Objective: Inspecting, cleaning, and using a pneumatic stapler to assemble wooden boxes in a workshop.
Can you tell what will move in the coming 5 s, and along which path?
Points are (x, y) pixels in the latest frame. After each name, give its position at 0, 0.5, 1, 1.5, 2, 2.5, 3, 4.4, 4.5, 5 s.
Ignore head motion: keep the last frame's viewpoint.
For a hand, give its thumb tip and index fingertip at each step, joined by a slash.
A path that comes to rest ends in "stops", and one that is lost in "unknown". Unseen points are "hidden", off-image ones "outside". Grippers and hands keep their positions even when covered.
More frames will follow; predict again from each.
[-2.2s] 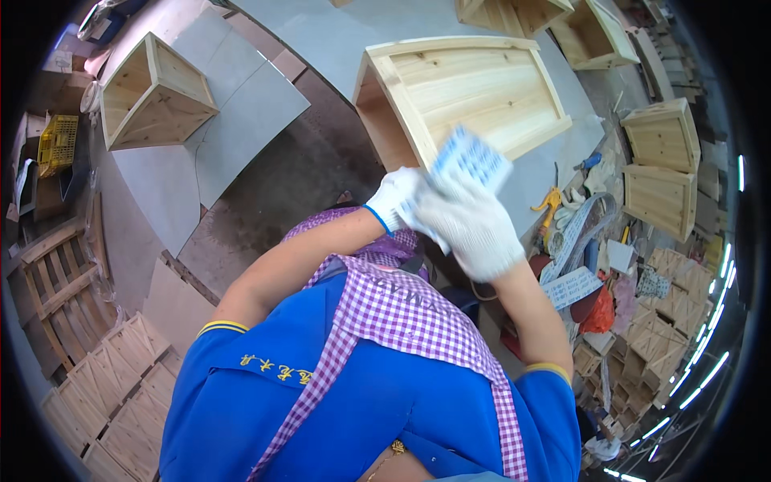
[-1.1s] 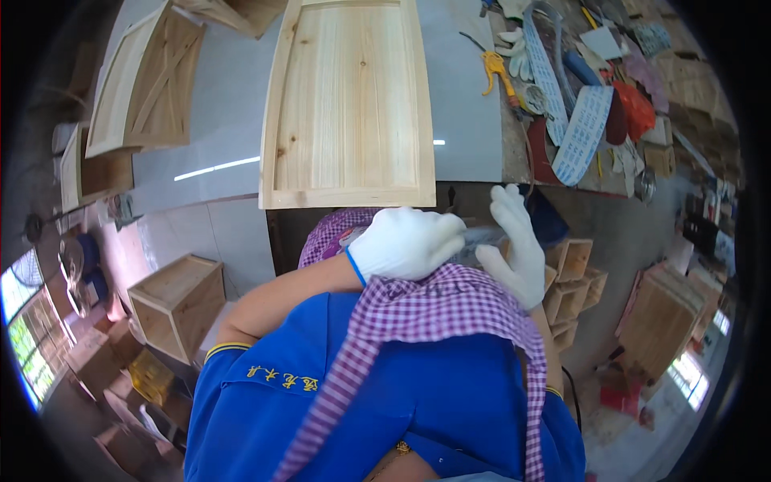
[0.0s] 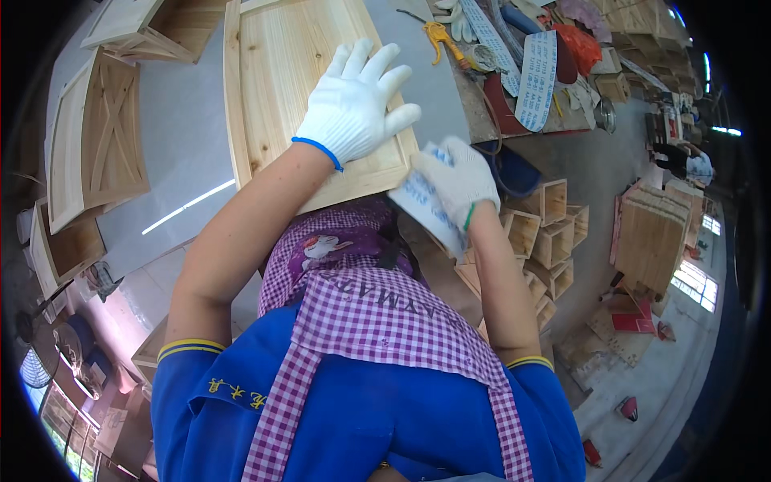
sandpaper sheet with blue-printed backing: (431, 202) (436, 213) (426, 189) (426, 172) (435, 214) (428, 201) (423, 202) (426, 191) (424, 183) (427, 189)
right hand: (416, 157)/(436, 164) (415, 158)/(438, 163) (409, 142)/(437, 151) (403, 140)/(432, 146) (422, 176)/(436, 180) (412, 156)/(433, 161) (401, 149)/(426, 153) (412, 146)/(424, 155) (404, 151)/(421, 155) (401, 159)/(416, 157)

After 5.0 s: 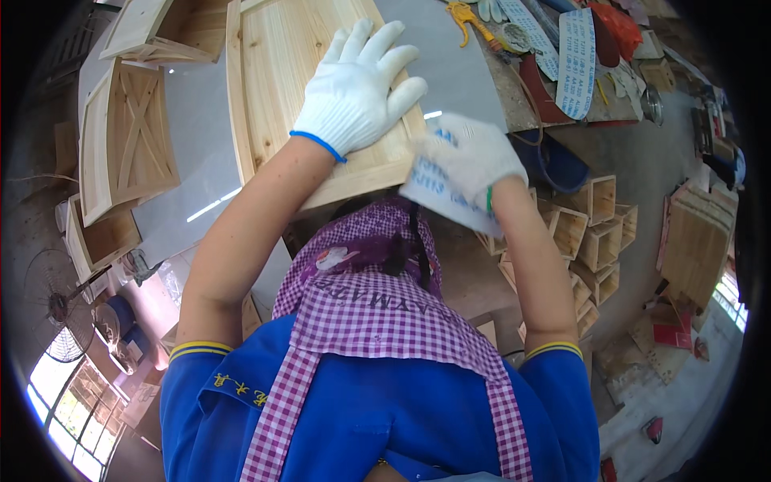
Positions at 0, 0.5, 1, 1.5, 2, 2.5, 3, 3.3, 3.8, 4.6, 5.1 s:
wooden planter box with X-braced side: (322, 91) (322, 89) (323, 84) (327, 82) (321, 85) (329, 78) (331, 82) (337, 86) (338, 89) (323, 79) (318, 83)
sandpaper sheet with blue-printed backing: (451, 183) (458, 202) (443, 176) (452, 192) (443, 185) (460, 231) (429, 150) (448, 157) (506, 191) (477, 177) (469, 144)
right hand: (419, 150)/(440, 147) (419, 154)/(441, 152) (416, 147)/(436, 148) (426, 151)/(439, 154) (411, 144)/(429, 146) (434, 198)/(447, 197) (425, 139)/(438, 105) (427, 153)/(422, 115) (478, 200)/(479, 168) (444, 185)/(424, 159) (449, 172)/(422, 147)

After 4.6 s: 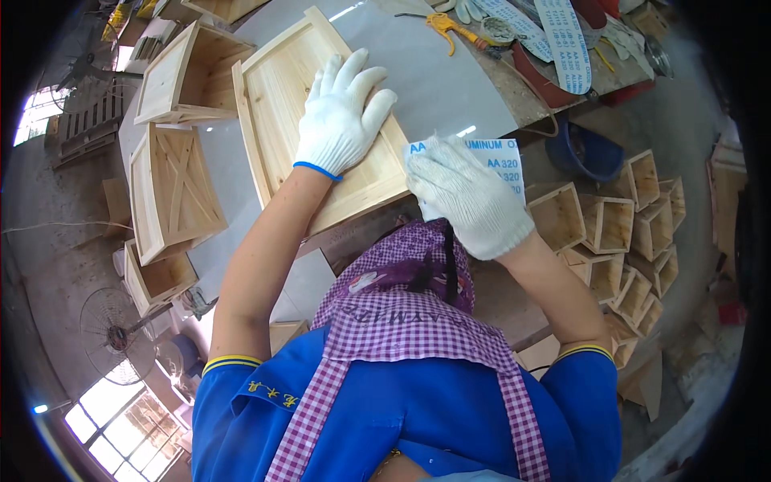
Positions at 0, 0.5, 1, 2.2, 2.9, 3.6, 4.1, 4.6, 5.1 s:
wooden planter box with X-braced side: (316, 118) (313, 123) (306, 124) (298, 138) (288, 156) (295, 146) stops
sandpaper sheet with blue-printed backing: (470, 175) (453, 145) (428, 121) (354, 112) (346, 173) (346, 157) (350, 165) (351, 171) (347, 155)
left hand: (390, 98)/(381, 72) (386, 90)/(378, 67) (297, 109)/(303, 84) (377, 199)/(366, 195) (372, 193)/(352, 200) (377, 190)/(357, 195) (380, 189)/(357, 194) stops
right hand: (441, 190)/(412, 169) (442, 176)/(408, 158) (425, 149)/(387, 140) (374, 136)/(339, 153) (365, 179)/(357, 209) (365, 172)/(357, 201) (375, 171)/(357, 206) (377, 174)/(360, 207) (373, 166)/(356, 201)

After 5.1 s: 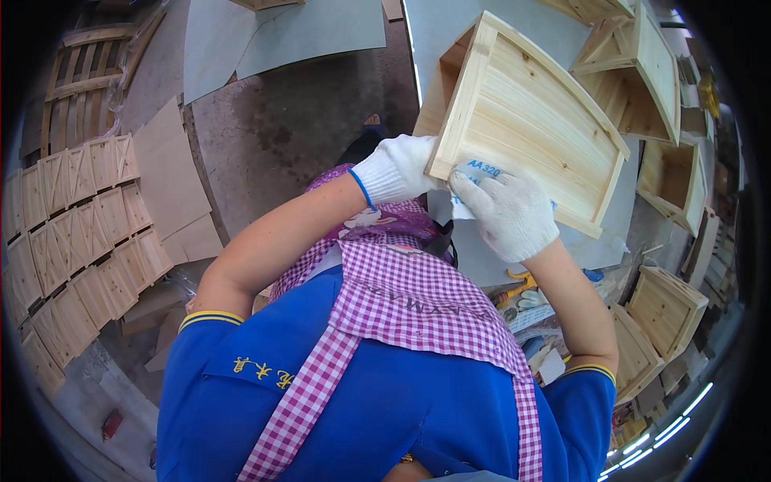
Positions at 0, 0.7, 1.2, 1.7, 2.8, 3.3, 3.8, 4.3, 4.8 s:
wooden planter box with X-braced side: (524, 127) (525, 127) (525, 126) (526, 126) (520, 123) (527, 120) (525, 134) (522, 148) (532, 141)
sandpaper sheet with blue-printed backing: (496, 192) (488, 185) (496, 190) (483, 176) (544, 220) (568, 224) (552, 55) (576, 54) (558, 77)
left hand: (448, 182)/(445, 152) (448, 182)/(446, 151) (450, 181)/(448, 150) (449, 181)/(447, 151) (449, 179)/(448, 151) (452, 183)/(449, 152) (444, 187)/(452, 163) (426, 192)/(441, 176) (441, 181)/(456, 164)
right hand: (472, 203)/(451, 173) (473, 202)/(444, 170) (474, 201)/(449, 172) (472, 192)/(448, 169) (500, 227)/(491, 197) (529, 226)/(528, 199) (505, 89)/(483, 53) (545, 62)/(541, 20) (517, 91)/(521, 53)

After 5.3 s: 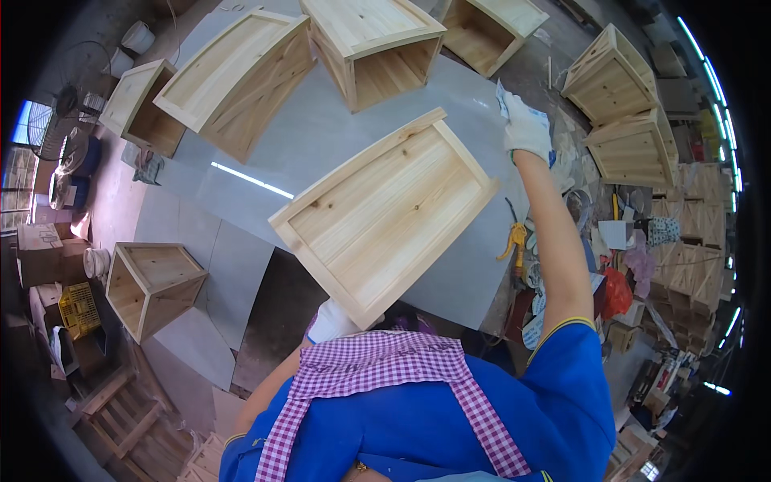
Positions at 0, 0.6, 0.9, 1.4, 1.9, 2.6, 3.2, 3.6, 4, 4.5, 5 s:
wooden planter box with X-braced side: (383, 217) (380, 216) (370, 213) (380, 214) (396, 185) (396, 201) (401, 208) (405, 211) (402, 209) stops
sandpaper sheet with blue-printed backing: (520, 120) (468, 127) (472, 185) (520, 186) (433, 222) (452, 239) (399, 330) (417, 298) (438, 256) (443, 245) (399, 254)
left hand: (374, 316)/(372, 292) (293, 225)/(287, 214) (289, 226)/(285, 215) (300, 223)/(302, 210) (356, 261)/(342, 241) (377, 295)/(370, 281) (385, 292)/(378, 282) (388, 291)/(383, 279) (389, 290)/(381, 282) (387, 298)/(379, 292) (378, 301)/(372, 286)
right hand: (499, 117)/(491, 106) (463, 148)/(454, 138) (485, 184)/(472, 174) (504, 195)/(499, 180) (418, 269)/(405, 248) (435, 260)/(421, 239) (405, 353)/(381, 342) (411, 312)/(387, 305) (424, 268)/(398, 258) (431, 280)/(405, 267) (386, 301)/(361, 292)

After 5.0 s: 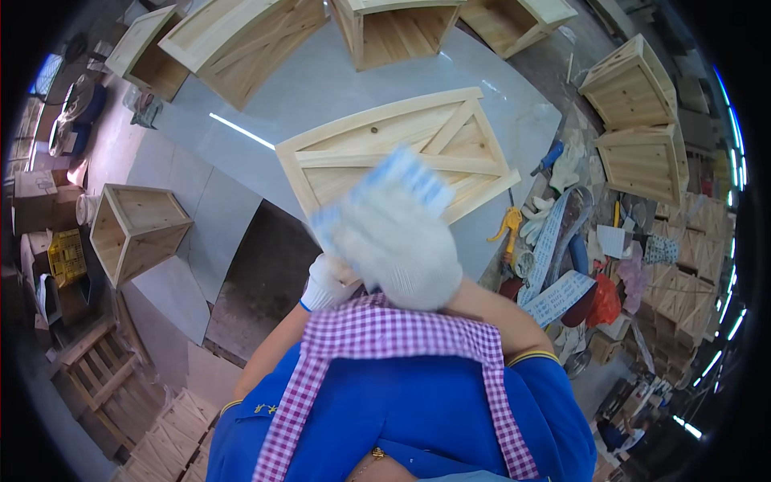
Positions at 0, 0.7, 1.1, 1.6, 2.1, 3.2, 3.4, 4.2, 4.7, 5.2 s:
wooden planter box with X-braced side: (395, 169) (397, 184) (395, 189) (393, 190) (390, 189) (403, 199) (412, 194) (396, 174) (389, 166) (387, 166)
sandpaper sheet with blue-printed backing: (381, 205) (426, 210) (515, 183) (552, 186) (521, 175) (441, 150) (466, 143) (353, 236) (497, 236) (467, 232)
left hand: (357, 264)/(353, 247) (355, 282)/(349, 255) (359, 281)/(352, 259) (351, 279)/(348, 254) (356, 273)/(351, 247) (358, 293)/(362, 267) (369, 288)/(376, 260) (369, 270)/(369, 249) (349, 253)/(342, 238) (340, 246)/(328, 233)
right hand: (360, 254)/(333, 238) (424, 215)/(399, 202) (499, 158)/(499, 138) (511, 196)/(503, 175) (497, 189)/(492, 168) (420, 151)/(405, 137) (431, 129)/(408, 104) (348, 292)/(330, 288) (471, 256)/(484, 236) (529, 275)/(535, 266)

